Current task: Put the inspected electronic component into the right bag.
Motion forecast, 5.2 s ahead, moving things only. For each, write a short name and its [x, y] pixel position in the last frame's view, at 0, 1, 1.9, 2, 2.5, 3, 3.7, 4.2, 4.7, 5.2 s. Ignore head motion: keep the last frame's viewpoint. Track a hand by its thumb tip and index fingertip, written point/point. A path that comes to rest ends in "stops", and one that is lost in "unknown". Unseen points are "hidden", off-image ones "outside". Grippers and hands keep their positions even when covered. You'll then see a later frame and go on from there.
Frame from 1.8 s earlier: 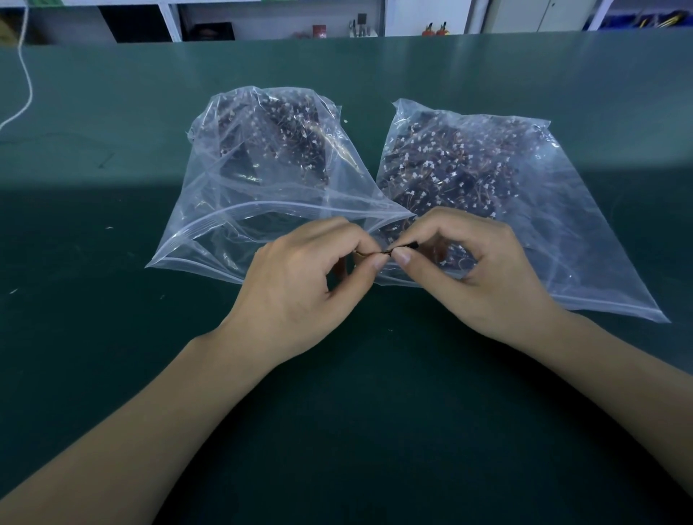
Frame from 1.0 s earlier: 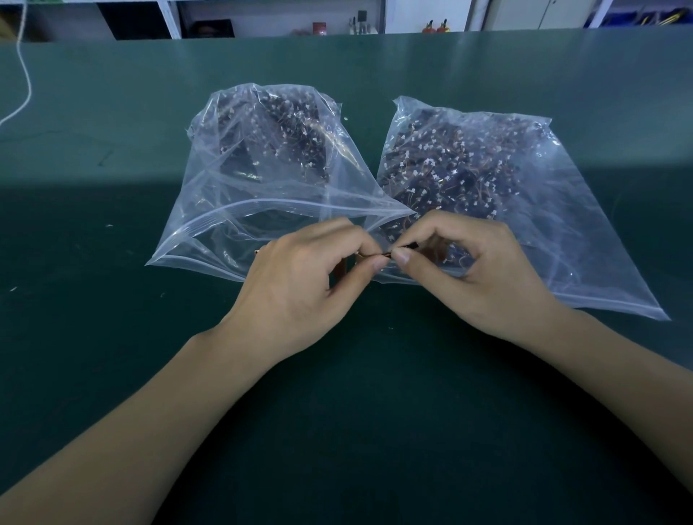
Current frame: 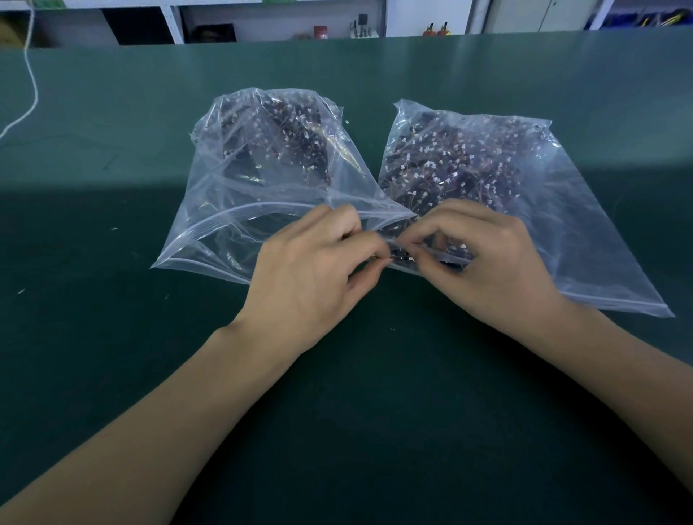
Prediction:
small black circuit board with wire: hidden hidden hidden hidden hidden [346, 240] [384, 255] [385, 261] [389, 252] [392, 245]
small black circuit board with wire: hidden hidden hidden hidden hidden hidden [377, 245] [378, 234] [396, 259] [386, 291]
left hand: [374, 254]/[371, 255] [382, 279]/[378, 269] [314, 241]/[298, 221] [318, 245]/[299, 227] [310, 236]/[307, 242] [341, 231]/[343, 237] [368, 244]/[375, 237] [373, 241]/[377, 247] [391, 259]/[393, 269] [408, 305]/[402, 313]
right hand: [418, 247]/[408, 244] [396, 262]/[394, 247] [397, 276]/[397, 267] [389, 271]/[398, 262] [402, 251]/[408, 262] [403, 254]/[394, 238] [384, 276]/[383, 253] [386, 270]/[403, 279] [401, 260]/[395, 267] [406, 248]/[397, 242]

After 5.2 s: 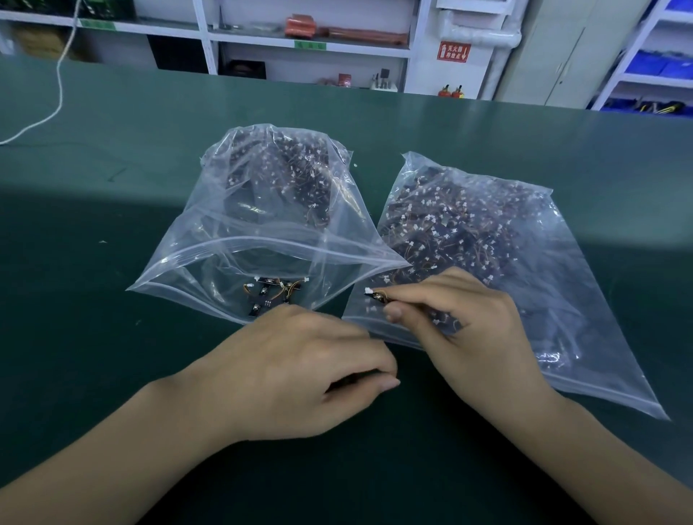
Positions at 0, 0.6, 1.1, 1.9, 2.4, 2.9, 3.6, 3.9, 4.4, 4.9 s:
small black circuit board with wire: [381, 298] [378, 301] [365, 307] [369, 308] [367, 310] [366, 303] [385, 316] [386, 318] [390, 316] hidden
small black circuit board with wire: [369, 346] [351, 389] stops
left hand: [390, 367]/[383, 374] [356, 293]/[357, 298] [356, 304]/[348, 313] [358, 306]/[352, 317] [358, 311]/[351, 322] [357, 301]/[351, 308] [367, 321]/[369, 326] [363, 327]/[366, 332] [404, 342]/[382, 349] [395, 331]/[378, 313]
right hand: [395, 303]/[386, 295] [392, 306]/[379, 299] [386, 308]/[388, 319] [388, 308]/[388, 319] [388, 310]/[385, 319] [398, 337]/[387, 305] [408, 314]/[401, 302] [405, 316]/[403, 310] stops

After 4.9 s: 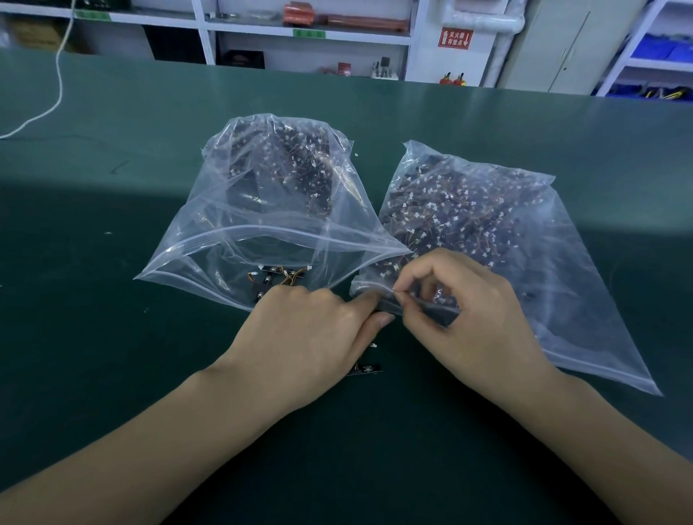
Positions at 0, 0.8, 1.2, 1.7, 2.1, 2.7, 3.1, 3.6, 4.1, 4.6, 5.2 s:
small black circuit board with wire: [363, 368] [363, 368] [376, 358] [379, 359] [402, 306] [388, 295] [388, 288] [391, 288] [389, 294] [388, 294] [386, 279]
left hand: [397, 315]/[381, 300] [396, 388]/[331, 340] [393, 366]/[365, 351] [388, 371]/[378, 358] [398, 318]/[391, 302] [388, 301]/[374, 320] [375, 286]/[372, 309] [377, 288]/[370, 319] [376, 297]/[373, 326] [370, 296]/[364, 325] [361, 280]/[376, 266]
right hand: [409, 300]/[403, 294] [404, 309]/[398, 305] [410, 302]/[395, 294] [406, 299]/[393, 286] [421, 266]/[395, 293] [402, 281]/[399, 301] [391, 294]/[390, 297] [397, 286]/[392, 301] [395, 292]/[391, 310] [394, 290]/[391, 310] [415, 309]/[401, 283]

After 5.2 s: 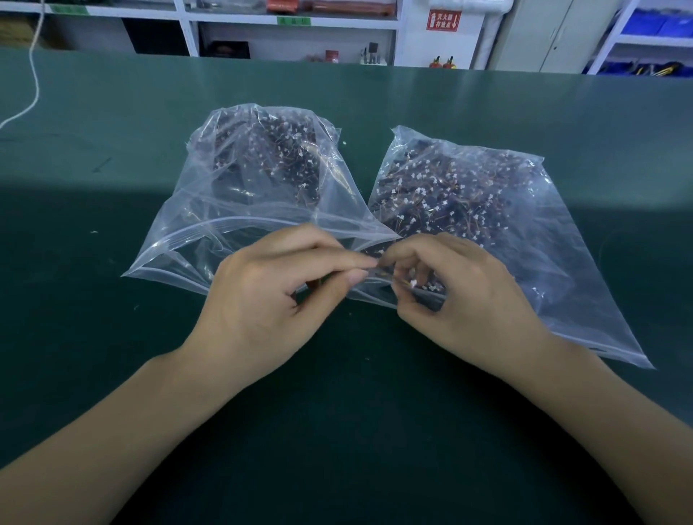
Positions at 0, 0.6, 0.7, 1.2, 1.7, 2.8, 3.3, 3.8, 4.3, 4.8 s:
small black circuit board with wire: [370, 263] [387, 276] [390, 278] hidden hidden hidden hidden hidden hidden hidden
small black circuit board with wire: hidden hidden hidden hidden [278, 269] [378, 282] [368, 267] [372, 271] [373, 271] [363, 262]
left hand: [348, 266]/[363, 252] [348, 274]/[350, 278] [359, 281]/[360, 286] [345, 268]/[293, 288] [303, 271]/[282, 267] [363, 264]/[355, 257] [342, 263]/[344, 273] [350, 267]/[347, 281] [350, 267]/[349, 282] [337, 256]/[344, 253]
right hand: [406, 294]/[390, 268] [410, 265]/[403, 252] [407, 266]/[399, 254] [398, 280]/[392, 272] [392, 282]/[387, 275] [384, 280]/[382, 281] [385, 276]/[379, 278] [385, 277]/[381, 286] [386, 277]/[381, 288] [382, 305]/[379, 275]

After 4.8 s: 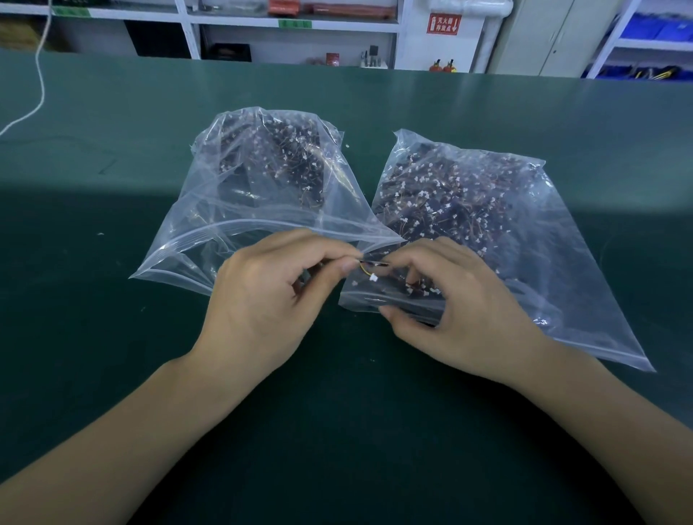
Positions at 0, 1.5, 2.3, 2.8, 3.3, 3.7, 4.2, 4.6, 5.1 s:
small black circuit board with wire: [369, 264] [378, 298] [378, 298] hidden hidden hidden hidden hidden hidden
small black circuit board with wire: hidden hidden [278, 272] [353, 270] [370, 273] [371, 276] [373, 277] [374, 280] [375, 274]
left hand: [343, 259]/[350, 256] [302, 253]/[266, 278] [280, 271]/[271, 270] [340, 262]/[333, 272] [356, 273]/[346, 277] [361, 279]/[351, 284] [362, 279]/[350, 286] [363, 285]/[353, 289] [349, 271]/[353, 273]
right hand: [388, 307]/[384, 277] [398, 290]/[397, 282] [388, 302]/[390, 276] [382, 291]/[386, 272] [390, 278]/[388, 271] [390, 277]/[391, 275] [390, 279]/[390, 279] [389, 282]/[391, 280] [409, 305]/[397, 276]

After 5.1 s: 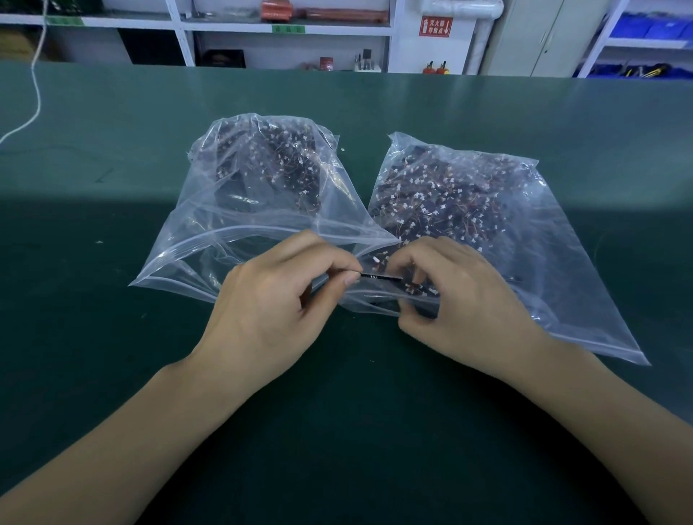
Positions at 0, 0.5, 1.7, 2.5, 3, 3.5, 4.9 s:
small black circuit board with wire: [372, 276] [387, 289] hidden hidden hidden hidden hidden
left hand: [347, 273]/[351, 275] [364, 292]/[359, 296] [304, 281]/[257, 289] [347, 270]/[326, 282] [355, 306]/[379, 293] [351, 295]/[367, 270] [350, 285]/[371, 276]
right hand: [407, 305]/[395, 278] [417, 284]/[405, 274] [378, 308]/[388, 300] [374, 297]/[379, 284] [377, 292]/[381, 298] [379, 291]/[379, 292] [384, 286]/[383, 293]

